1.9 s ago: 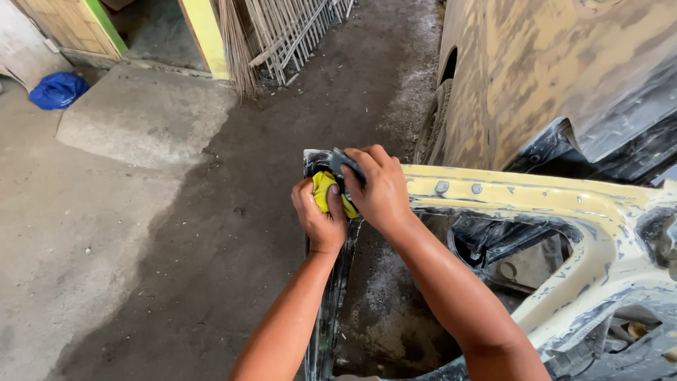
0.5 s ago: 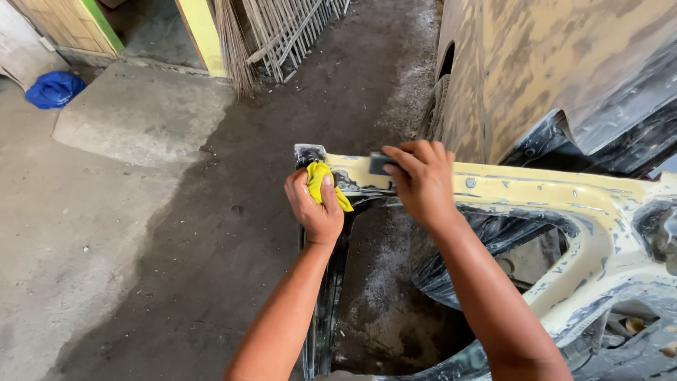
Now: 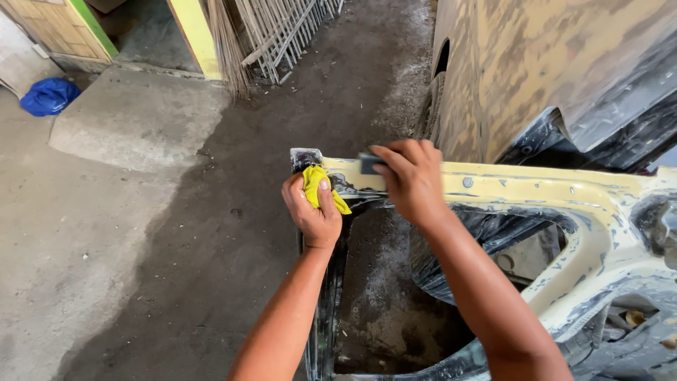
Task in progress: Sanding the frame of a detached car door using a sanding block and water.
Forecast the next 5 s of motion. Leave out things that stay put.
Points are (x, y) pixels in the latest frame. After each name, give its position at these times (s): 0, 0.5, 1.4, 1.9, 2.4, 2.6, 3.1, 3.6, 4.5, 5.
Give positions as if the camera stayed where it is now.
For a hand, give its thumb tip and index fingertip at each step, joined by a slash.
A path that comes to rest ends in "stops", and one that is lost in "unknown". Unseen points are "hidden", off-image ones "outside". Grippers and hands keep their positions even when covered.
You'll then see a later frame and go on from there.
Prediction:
yellow cloth: (317, 186) (316, 186) (318, 186) (318, 186) (320, 184) (320, 184) (381, 180) (389, 176) (385, 181) (385, 180)
dark grey sanding block: (374, 164) (380, 163) (405, 188) (420, 185) (426, 185) (365, 191) (403, 194) (406, 198) (488, 198) (474, 202)
left hand: (325, 181)/(309, 175) (325, 181)/(308, 174) (326, 180)/(310, 174) (327, 182)/(311, 174) (329, 180)/(312, 172) (329, 180)/(313, 172) (387, 183)/(379, 166) (398, 173)/(387, 164) (392, 176)/(383, 167) (394, 177)/(383, 167)
right hand: (382, 166)/(378, 147) (383, 166)/(380, 148) (406, 204)/(402, 189) (422, 199)/(416, 185) (426, 201)/(417, 188) (377, 206)/(367, 192) (417, 207)/(411, 198) (416, 205)/(408, 183) (484, 215)/(490, 202) (470, 215)/(474, 210)

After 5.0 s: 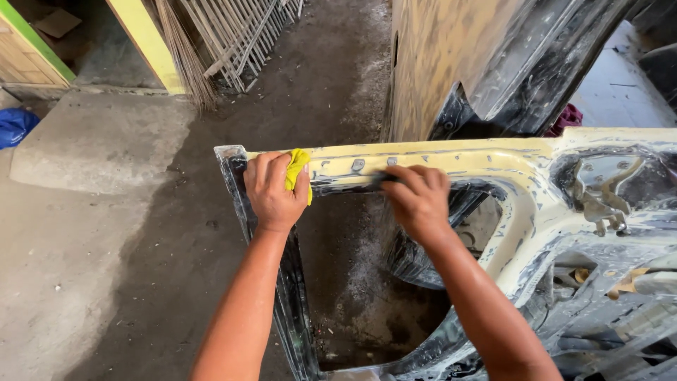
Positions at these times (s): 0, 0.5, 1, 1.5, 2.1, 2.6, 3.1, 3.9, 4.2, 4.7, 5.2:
dark grey sanding block: (385, 180) (349, 182) (344, 183) (332, 187) (333, 184) (353, 173) (395, 162) (326, 166) (414, 164) (367, 193) (370, 187)
right hand: (385, 193)/(384, 187) (361, 191)/(353, 189) (360, 202)/(351, 192) (355, 203)/(343, 194) (351, 194)/(343, 186) (362, 189)/(357, 181) (402, 175)/(398, 165) (347, 187)/(331, 167) (417, 183)/(416, 164) (377, 199)/(366, 190) (366, 191)/(361, 187)

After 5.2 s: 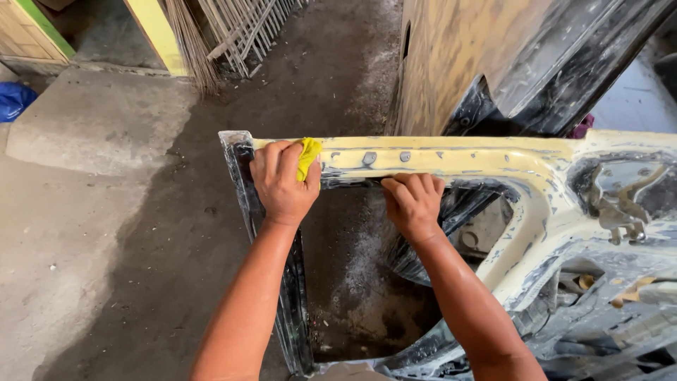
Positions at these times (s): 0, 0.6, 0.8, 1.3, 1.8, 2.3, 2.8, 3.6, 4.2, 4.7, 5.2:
dark grey sanding block: (388, 183) (358, 176) (373, 173) (385, 173) (380, 172) (385, 171) (402, 171) (350, 177) (401, 174) (414, 173) (407, 176)
right hand: (384, 187)/(380, 183) (362, 181)/(355, 177) (381, 186)/(371, 179) (388, 182)/(381, 178) (381, 182)/(374, 179) (381, 186)/(380, 182) (393, 182)/(396, 178) (355, 190)/(349, 184) (395, 182)/(396, 178) (402, 183)/(403, 179) (397, 182)/(396, 180)

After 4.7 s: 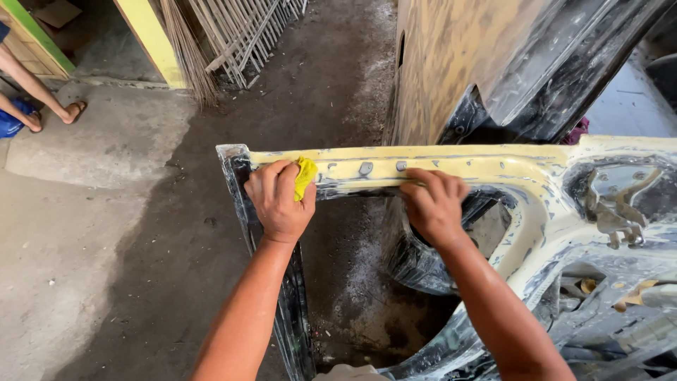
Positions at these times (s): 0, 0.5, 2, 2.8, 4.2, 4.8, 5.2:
yellow cloth: (305, 176) (304, 176) (325, 171) (342, 160) (351, 154) stops
dark grey sanding block: (408, 183) (401, 186) (426, 190) (451, 174) (444, 166) (458, 172) (458, 169)
left hand: (308, 176)/(297, 165) (308, 178)/(297, 166) (332, 177)/(316, 160) (338, 169)/(337, 158) (356, 158)/(347, 144) stops
right hand: (397, 193)/(397, 189) (391, 192)/(390, 190) (422, 195)/(429, 187) (447, 175)/(458, 168) (437, 179)/(443, 165) (448, 173)/(459, 160) (450, 180)/(459, 160)

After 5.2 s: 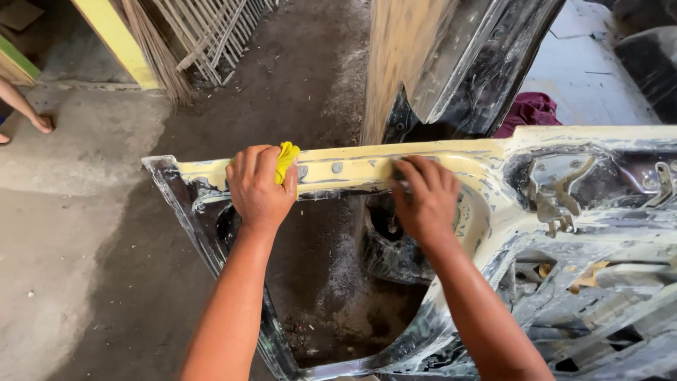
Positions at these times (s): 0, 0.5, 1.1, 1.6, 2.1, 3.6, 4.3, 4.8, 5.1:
dark grey sanding block: (400, 170) (376, 176) (366, 171) (336, 156) (330, 159) (381, 149) (355, 168) (316, 177) (386, 171)
right hand: (393, 182)/(399, 161) (377, 191)/(373, 169) (373, 178)/(363, 160) (342, 157)/(338, 143) (333, 162)/(326, 145) (385, 152)/(380, 135) (363, 178)/(361, 164) (331, 192)/(312, 176) (400, 185)/(389, 170)

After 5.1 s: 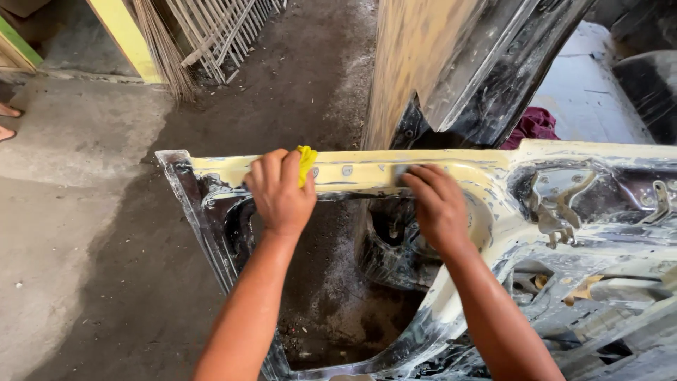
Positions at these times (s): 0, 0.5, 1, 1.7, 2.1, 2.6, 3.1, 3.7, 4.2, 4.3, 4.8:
yellow cloth: (306, 163) (370, 153) (416, 166) (236, 177) (232, 171) (232, 173) (228, 174) (227, 173) (224, 172) (225, 172) (298, 164)
dark grey sanding block: (404, 175) (431, 173) (432, 177) (307, 183) (255, 183) (268, 178) (276, 177) (250, 180) (248, 183) (252, 182) (340, 174)
left hand: (313, 168)/(300, 153) (358, 156)/(362, 152) (402, 167)/(404, 162) (243, 170)/(226, 159) (237, 171)/(222, 159) (237, 169)/(221, 157) (235, 169)/(219, 160) (233, 171)/(218, 160) (232, 170)/(214, 157) (234, 170)/(216, 158) (301, 173)/(292, 153)
right hand: (417, 189)/(407, 174) (439, 186)/(433, 172) (438, 190)/(438, 172) (328, 201)/(305, 181) (266, 197)/(256, 178) (282, 196)/(265, 177) (285, 192)/(272, 175) (266, 196)/(247, 176) (273, 195)/(255, 178) (275, 201)/(254, 181) (345, 188)/(346, 172)

